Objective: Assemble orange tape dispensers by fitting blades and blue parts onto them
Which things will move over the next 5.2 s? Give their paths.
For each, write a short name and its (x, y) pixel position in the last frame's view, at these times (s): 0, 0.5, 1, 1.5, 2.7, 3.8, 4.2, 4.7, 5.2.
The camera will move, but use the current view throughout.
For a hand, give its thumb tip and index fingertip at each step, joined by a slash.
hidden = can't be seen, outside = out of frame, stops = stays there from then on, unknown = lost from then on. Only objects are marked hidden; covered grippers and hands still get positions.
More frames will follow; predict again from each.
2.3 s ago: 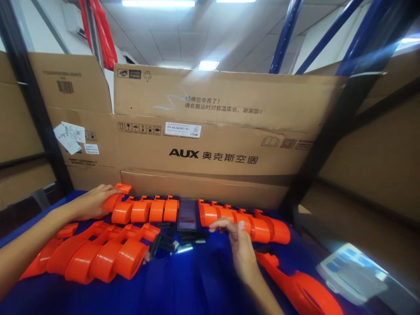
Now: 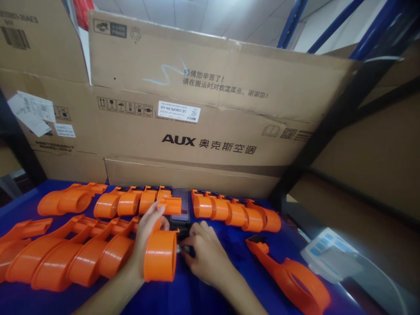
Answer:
orange tape dispenser: (162, 243) (166, 250) (172, 261) (172, 263) (181, 263) (168, 252) (172, 258) (183, 265) (186, 268)
metal blade: (180, 249) (182, 237) (206, 216) (207, 217) (189, 211) (176, 202) (180, 205) (187, 212) hidden
black blade cover: hidden hidden hidden hidden hidden hidden (191, 243) (204, 213) (192, 220)
left hand: (165, 206)/(162, 219) (170, 211)/(169, 213) (179, 217)/(178, 206) (177, 217)/(178, 208) (182, 221)/(177, 207) (173, 210)/(171, 210) (178, 214)/(174, 204) (184, 225)/(180, 207) (188, 234)/(183, 212)
right hand: (184, 248)/(180, 247) (189, 237)/(185, 241) (206, 215)/(205, 219) (204, 216)/(204, 219) (201, 222)/(194, 216) (185, 244)/(181, 235) (185, 246)/(182, 241) (206, 219)/(205, 206) (201, 228)/(196, 217)

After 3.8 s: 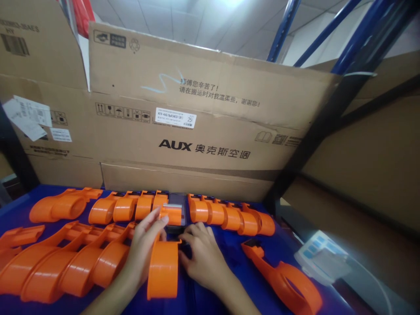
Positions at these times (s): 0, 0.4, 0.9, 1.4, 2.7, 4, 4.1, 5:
orange tape dispenser: (164, 257) (168, 263) (178, 271) (182, 274) (177, 276) (177, 274) (177, 274) (175, 284)
metal blade: (173, 207) (176, 210) (183, 216) hidden hidden hidden hidden hidden
black blade cover: hidden (187, 248) (199, 217) (188, 225) (182, 227) (180, 225) (180, 224) (181, 231)
left hand: (170, 215)/(167, 215) (174, 219)/(170, 209) (180, 229)/(176, 212) (184, 239)/(179, 216) (184, 234)/(180, 224) (184, 231)/(180, 221) (183, 230)/(178, 219) (190, 238)/(188, 220)
right hand: (181, 249)/(178, 240) (181, 251)/(178, 246) (202, 223)/(201, 211) (197, 232)/(191, 221) (207, 224)/(212, 227) (193, 239)/(197, 249) (194, 240)/(199, 247) (191, 235)/(195, 232)

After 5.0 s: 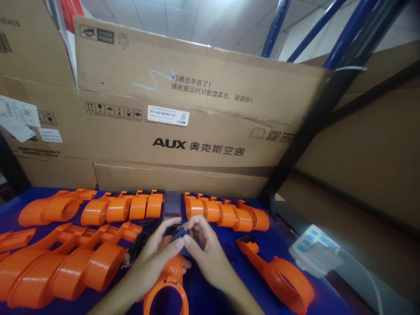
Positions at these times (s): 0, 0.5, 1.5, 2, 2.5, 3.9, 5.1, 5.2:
orange tape dispenser: (168, 282) (162, 274) (176, 286) (168, 283) (191, 261) (174, 234) (178, 223) (178, 223)
small blue plastic piece: (180, 234) (164, 225) (178, 246) (170, 238) (169, 233) hidden hidden hidden
curved blue plastic piece: hidden hidden hidden (189, 227) (201, 229) (191, 238) (183, 239) (183, 239)
left hand: (184, 236)/(183, 218) (166, 218)/(171, 215) (179, 241)/(188, 231) (172, 231)/(183, 223) (169, 230)/(166, 215) (165, 240)/(160, 208) (171, 234)/(161, 220) (171, 233)/(161, 219)
right hand: (185, 233)/(189, 230) (194, 234)/(193, 236) (202, 224)/(200, 225) (195, 225)/(189, 217) (199, 228)/(194, 215) (185, 252)/(189, 217) (186, 250)/(188, 223) (186, 250)/(187, 222)

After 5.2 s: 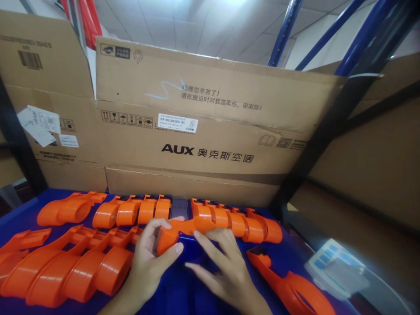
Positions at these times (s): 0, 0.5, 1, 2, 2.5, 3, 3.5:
orange tape dispenser: (187, 231) (204, 243) (130, 205) (85, 211) stops
orange tape dispenser: (76, 209) (76, 209) (76, 209) (76, 209) (70, 211) (75, 200) (142, 242)
black blade cover: hidden (211, 213) (164, 167) hidden hidden hidden hidden
curved blue plastic piece: (192, 248) (224, 234) (160, 187) hidden hidden hidden hidden
left hand: (180, 241)/(169, 226) (201, 282)/(188, 220) (133, 208)/(130, 185) (103, 194)/(102, 194) (72, 218)/(89, 202) (75, 204)/(92, 189) (137, 239)/(157, 216)
right hand: (194, 259)/(196, 231) (225, 246)/(213, 216) (237, 231)/(208, 214) (242, 226)/(209, 240) (243, 225)/(210, 239) (240, 224)/(210, 237) (222, 225)/(206, 230)

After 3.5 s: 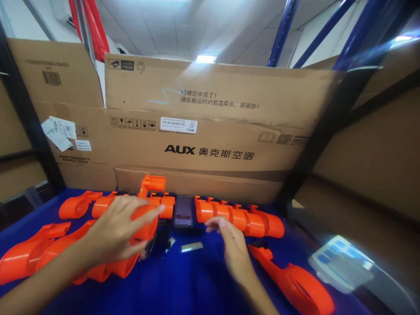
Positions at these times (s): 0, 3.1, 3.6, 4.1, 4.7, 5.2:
orange tape dispenser: (146, 214) (159, 224) (160, 228) (161, 228) (170, 240) (177, 249)
metal blade: (192, 247) (189, 242) (192, 243) (196, 231) (202, 217) (204, 215)
left hand: (144, 229)/(161, 208) (168, 204)/(172, 220) (169, 206)/(173, 223) (169, 206)/(174, 222) (177, 215)/(178, 218) (183, 220)/(184, 217)
right hand: (220, 216)/(207, 222) (191, 242)/(191, 246) (192, 243)/(194, 246) (183, 265)/(184, 259) (208, 217)/(205, 218) (210, 217)/(207, 219)

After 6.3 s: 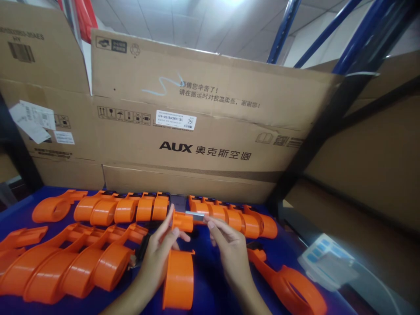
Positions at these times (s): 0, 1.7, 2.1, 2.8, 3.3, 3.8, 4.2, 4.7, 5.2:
orange tape dispenser: (179, 267) (171, 261) (174, 262) (185, 275) (181, 278) (179, 282) (178, 281) (179, 279) (178, 277)
metal blade: (196, 216) (178, 209) (179, 210) hidden hidden hidden hidden hidden hidden
black blade cover: hidden (193, 241) (192, 240) (195, 227) (184, 228) (184, 230) (184, 228) (183, 227) (181, 225)
left hand: (177, 225)/(173, 210) (170, 221)/(167, 208) (173, 223)/(169, 208) (187, 238)/(182, 218) (188, 237)/(182, 224) (188, 235)/(181, 224) (187, 235)/(181, 224) (185, 234)/(179, 222) (183, 232)/(178, 221)
right hand: (209, 222)/(204, 215) (198, 243)/(192, 235) (198, 241)/(193, 238) (202, 234)/(198, 223) (219, 222)/(212, 222) (213, 230)/(216, 245) (204, 224)/(200, 239) (203, 247)/(203, 235) (204, 228)/(202, 228)

